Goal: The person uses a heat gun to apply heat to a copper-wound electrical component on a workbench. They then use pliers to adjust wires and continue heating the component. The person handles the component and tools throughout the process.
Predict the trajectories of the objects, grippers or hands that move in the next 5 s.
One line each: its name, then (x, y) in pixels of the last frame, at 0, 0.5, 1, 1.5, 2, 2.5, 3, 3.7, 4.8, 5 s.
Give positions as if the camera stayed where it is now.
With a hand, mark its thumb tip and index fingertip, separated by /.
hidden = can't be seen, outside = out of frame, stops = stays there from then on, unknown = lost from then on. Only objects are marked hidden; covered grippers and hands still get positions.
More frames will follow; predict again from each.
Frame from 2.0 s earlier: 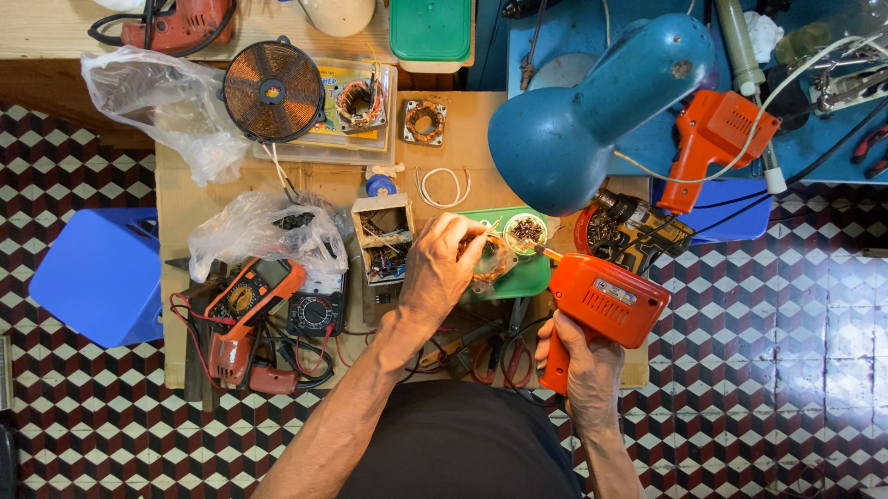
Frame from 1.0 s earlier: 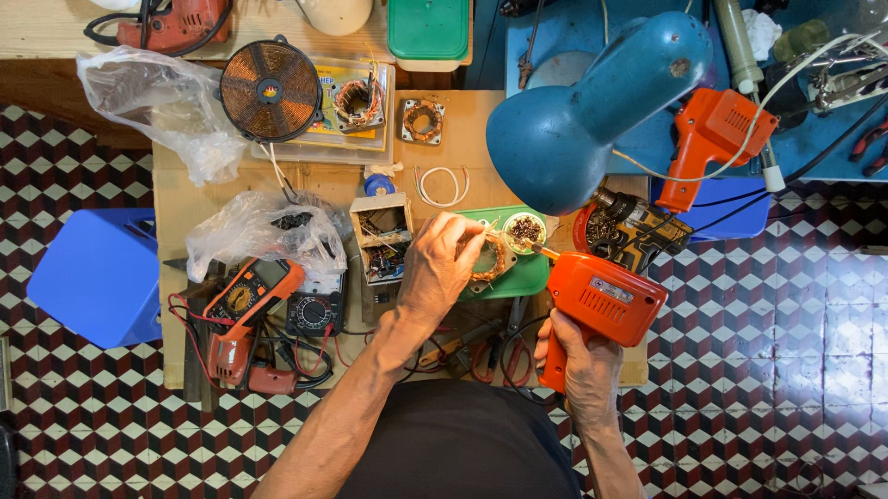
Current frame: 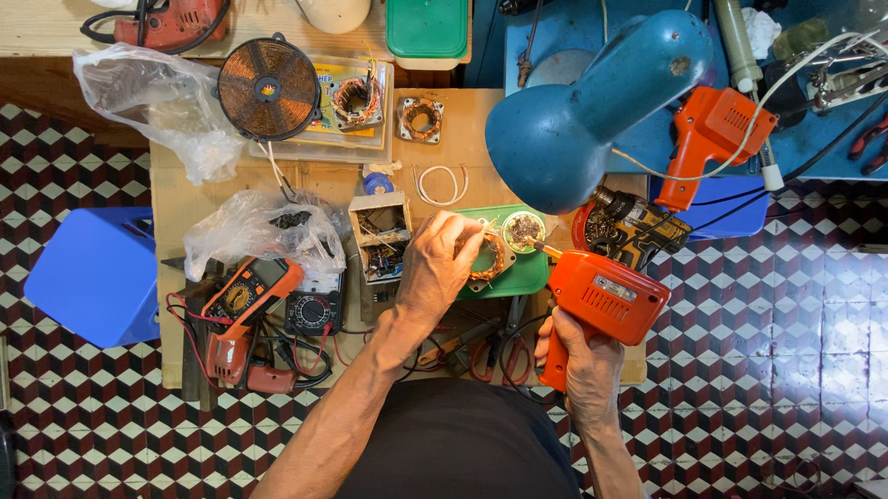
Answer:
red-orange soldering gun with label: (605, 301) (621, 304) (637, 317) (626, 349) (615, 352) (610, 353) (606, 357) (535, 359) (561, 361) (672, 347)
left hand: (480, 237)/(476, 230) (480, 236)/(476, 227) (468, 252)/(468, 234) (461, 275)/(458, 264) (461, 276)/(459, 265) (464, 275)/(461, 264) (473, 279)/(471, 270) (537, 361)/(530, 323) (581, 380)/(563, 320) (725, 377)/(683, 300)
right hand: (560, 318)/(557, 307) (579, 318)/(571, 305) (592, 329)/(587, 313) (585, 364)/(584, 347) (584, 367)/(594, 358) (584, 369)/(594, 365) (589, 376)/(592, 373) (565, 345)/(577, 319) (596, 377)/(622, 324) (660, 368)/(742, 340)

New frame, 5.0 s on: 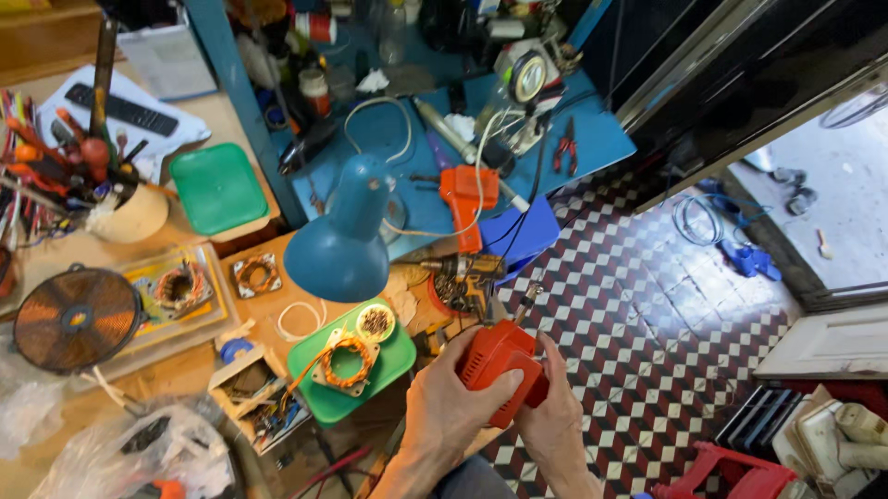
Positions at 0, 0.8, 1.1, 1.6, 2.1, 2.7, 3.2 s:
red-orange soldering gun with label: (499, 369) (602, 142) (598, 134) (592, 109) (592, 109) (592, 109) hidden
orange soldering gun with vents: (469, 197) (469, 197) (469, 197) (469, 197) (477, 185) (518, 323) (436, 353)
left hand: (515, 378)/(476, 332) (514, 357)/(479, 343) (534, 349)/(507, 339) (480, 357)/(498, 363) (443, 412)/(449, 411) (261, 415)/(295, 425) (134, 494)/(186, 478)
right hand: (509, 389)/(547, 333) (606, 164)/(633, 153) (593, 161)/(627, 143) (499, 257)/(492, 258) (470, 202)/(464, 217) (476, 347)/(477, 330) (401, 391)/(412, 375)

